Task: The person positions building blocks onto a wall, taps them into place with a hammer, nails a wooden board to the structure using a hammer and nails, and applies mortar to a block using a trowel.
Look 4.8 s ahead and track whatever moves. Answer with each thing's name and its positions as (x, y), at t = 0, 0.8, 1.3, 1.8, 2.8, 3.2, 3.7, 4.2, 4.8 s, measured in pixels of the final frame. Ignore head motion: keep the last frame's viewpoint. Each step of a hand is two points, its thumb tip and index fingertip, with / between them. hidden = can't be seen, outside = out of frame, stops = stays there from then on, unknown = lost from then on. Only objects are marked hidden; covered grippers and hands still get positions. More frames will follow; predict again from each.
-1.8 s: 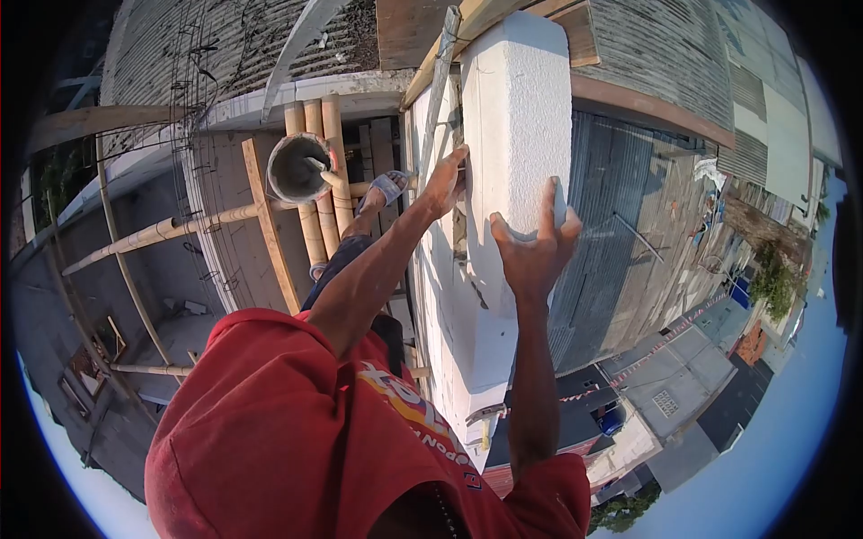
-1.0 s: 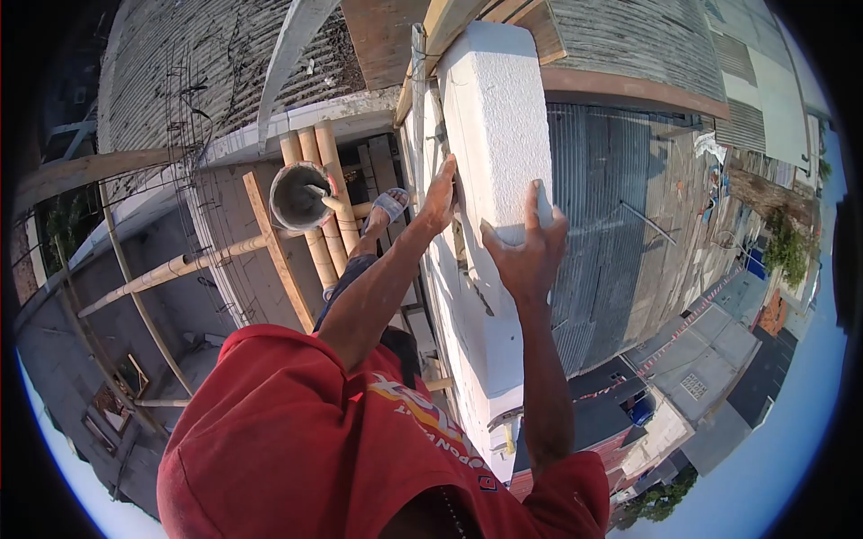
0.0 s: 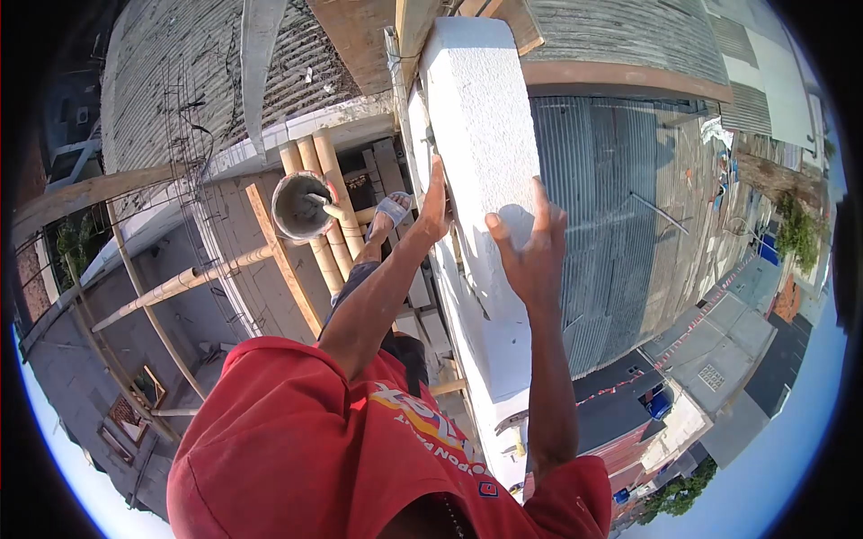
white building block: (483, 159) (481, 144) (488, 131) (490, 127) (487, 126) (483, 126) (485, 129) (485, 143) (487, 153)
left hand: (435, 159)/(468, 159) (441, 161)/(471, 161) (334, 3)/(349, 2) outside/(457, 1) (451, 8)/(460, 14) (446, 3)/(453, 8) outside (344, 41)/(345, 37) (445, 188)/(461, 200)
right hand: (491, 224)/(536, 184) (467, 217)/(546, 159) (479, 219)/(547, 159) (480, 221)/(545, 159) (478, 221)/(543, 158) (482, 220)/(547, 157) (478, 222)/(543, 157) (475, 222)/(528, 155) (474, 221)/(524, 152)

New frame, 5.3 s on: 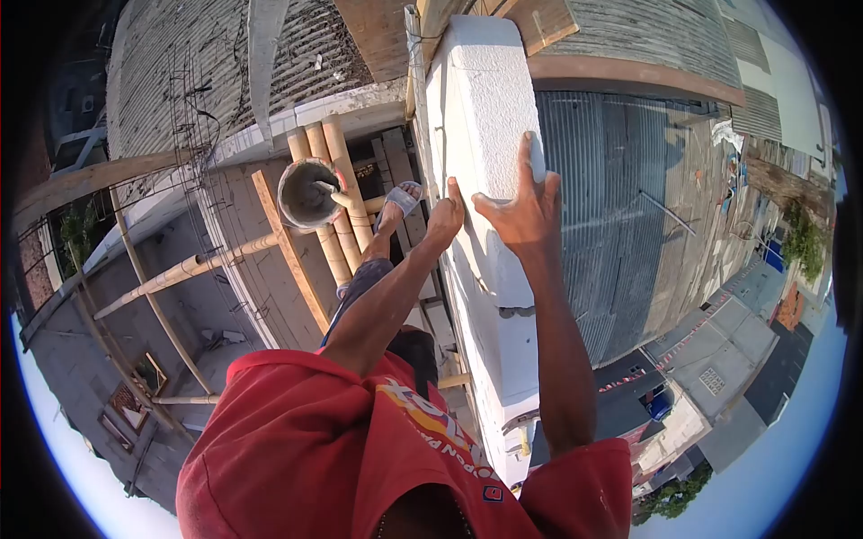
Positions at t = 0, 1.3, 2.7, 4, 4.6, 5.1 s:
white building block: (491, 141) (506, 183) (490, 147) stops
yellow-handled claw hammer: (523, 433) (523, 433) (528, 437) (556, 191) (558, 192) (587, 162)
left hand: (454, 180)/(456, 209) (467, 231)/(467, 245) (511, 215)/(489, 202) (520, 237)/(465, 220) (523, 236)/(459, 204) (517, 228)/(463, 178)
right hand: (482, 202)/(532, 139) (519, 214)/(525, 191) (524, 441)/(534, 438) (553, 166)/(550, 180) (549, 168)/(550, 178) (583, 181)/(587, 183)

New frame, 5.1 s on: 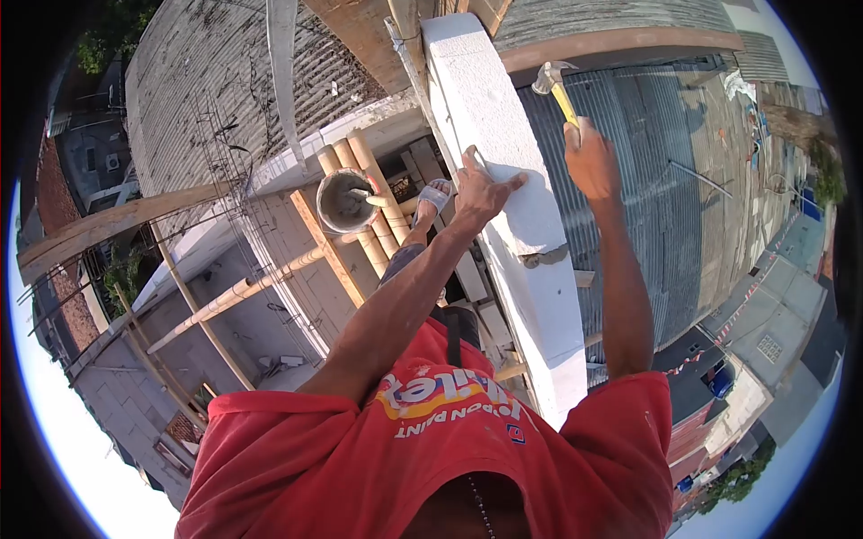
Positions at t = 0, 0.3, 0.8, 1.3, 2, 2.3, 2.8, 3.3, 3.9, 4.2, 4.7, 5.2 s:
yellow-handled claw hammer: (564, 104) (600, 34) (510, 67) (595, 110) (608, 158) (565, 242) (595, 246) (565, 243) (567, 262) (568, 260) (555, 259) (579, 358)
left hand: (523, 181)/(469, 148) (523, 183)/(467, 149) (523, 184)/(467, 152) (525, 184)/(472, 155) (525, 180)/(468, 153) (525, 180)/(465, 152) (525, 181)/(464, 155) (524, 180)/(469, 157) (525, 183)/(491, 178) (525, 181)/(489, 175) (522, 177)/(486, 170) (520, 184)/(475, 170)
right hand: (568, 124)/(575, 127) (550, 82)/(568, 72) (513, 103)/(529, 101) (594, 103)/(585, 116) (607, 168)/(608, 176) (571, 266)/(582, 261) (585, 276)/(591, 271) (558, 271)/(567, 274) (550, 286)/(561, 287) (563, 289)/(574, 287) (546, 286)/(557, 285) (571, 367)/(580, 373)

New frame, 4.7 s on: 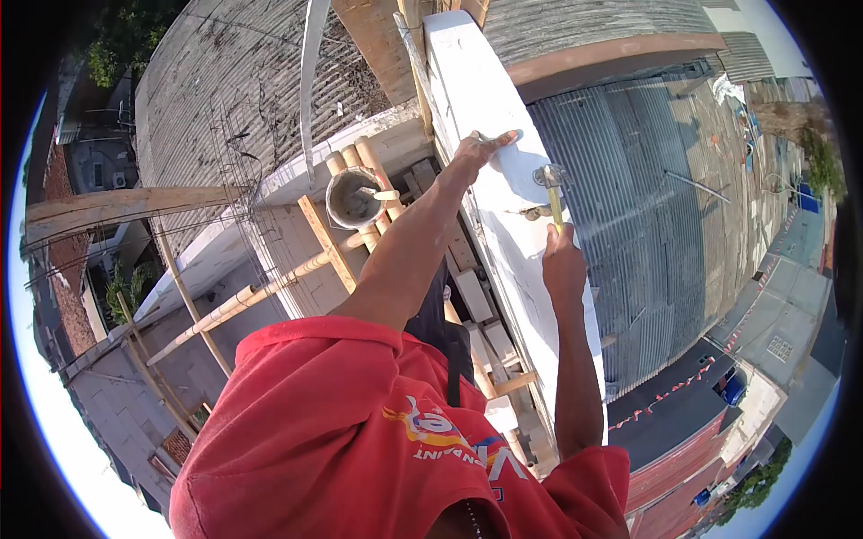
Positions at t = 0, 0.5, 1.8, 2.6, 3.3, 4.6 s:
yellow-handled claw hammer: (554, 202) (590, 316) (584, 331) stops
wooden-handled trowel: (379, 194) hidden hidden (368, 192) (415, 231) (548, 240)
left hand: (516, 135)/(485, 142) (515, 141)/(474, 143) (487, 138)/(474, 152) (331, 224)/(342, 234) (328, 215)/(334, 219) (342, 195)/(346, 202)
right hand: (549, 232)/(560, 234) (585, 327)/(595, 335) (463, 305)/(469, 302) (384, 205)/(383, 200) (429, 272)/(437, 261) (530, 289)/(545, 294)

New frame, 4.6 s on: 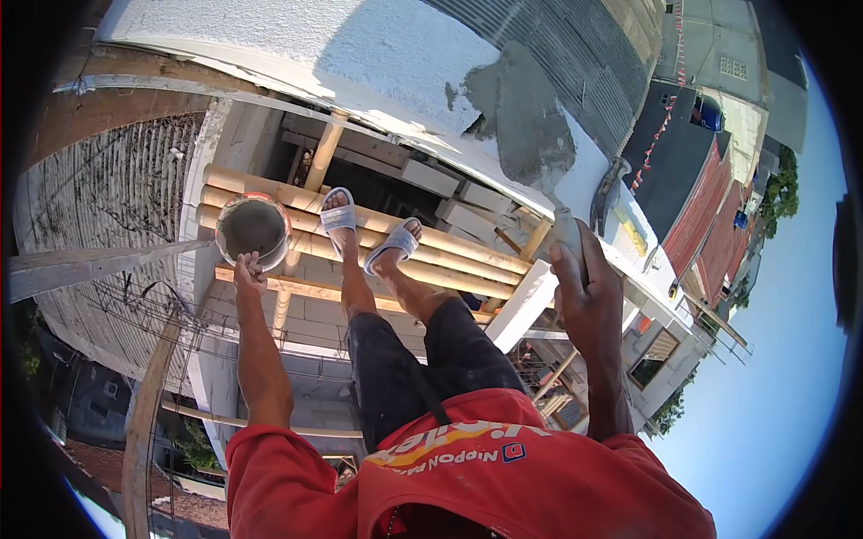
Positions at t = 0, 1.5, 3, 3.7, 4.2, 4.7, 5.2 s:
yellow-handled claw hammer: (620, 216) (620, 216) (620, 216) (620, 216) (630, 227) (671, 274) (647, 297)
mortar bucket: (252, 232) (248, 266) (255, 226) (375, 259) (343, 320) (301, 337) (340, 327)
wooden-handled trowel: (537, 155) (578, 160) (347, 242) (462, 278) (476, 294) stops
left hand: (237, 252)/(247, 252) (359, 449)/(362, 424) (229, 260)/(244, 253) (284, 280)/(307, 298) (248, 331)/(265, 352) (214, 348)/(228, 365) (270, 331)/(284, 356)
right hand: (560, 252)/(573, 229) (588, 247)/(598, 224) (388, 297)/(389, 269) (515, 296)/(524, 280) (621, 228)/(631, 210) (665, 279)/(665, 275) (655, 285)/(658, 278)

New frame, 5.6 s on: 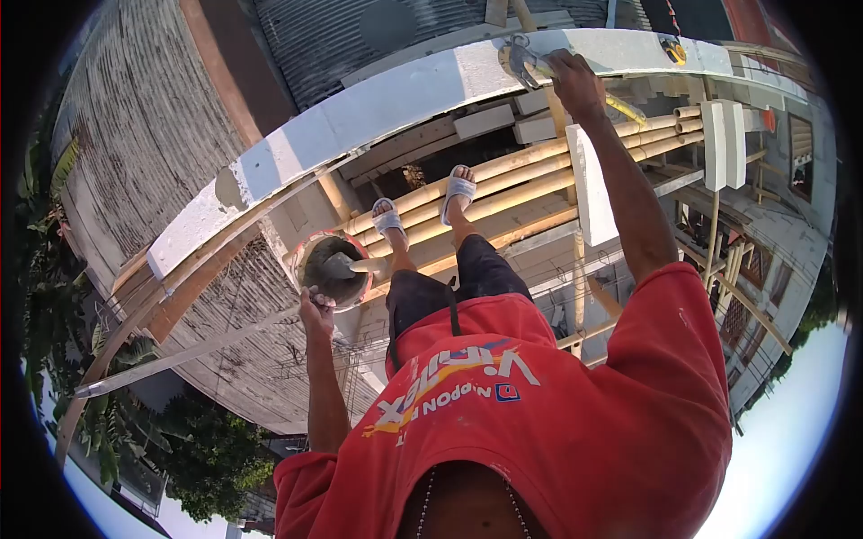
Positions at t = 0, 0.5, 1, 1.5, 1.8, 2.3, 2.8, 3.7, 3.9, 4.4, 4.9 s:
yellow-handled claw hammer: (556, 75) (587, 195) (557, 253) (546, 248) (523, 233) (478, 164) (360, 92) (419, 110) (415, 108) (416, 108) (438, 112)
mortar bucket: (332, 271) (440, 193) (510, 178) (512, 186) (509, 184) (509, 184) (509, 184) (509, 184) (509, 184) hidden hidden
left hand: (304, 287)/(315, 288) (439, 199)/(448, 205) (520, 176)/(520, 183) (498, 180)/(490, 170) (501, 214)/(508, 220) (361, 306)/(356, 298) (390, 363)/(387, 347) (329, 330)/(337, 313) (337, 324)/(344, 307) (329, 331)/(330, 321) (327, 356)/(328, 347)
right hand: (557, 75)/(547, 57) (577, 194)/(587, 180) (548, 249)/(545, 254) (537, 237)/(533, 244) (513, 226)/(509, 237) (468, 175)/(473, 164) (346, 106)/(361, 93) (355, 101)/(369, 79) (356, 102)/(371, 83) (350, 102)/(366, 81) (369, 94)/(375, 73)

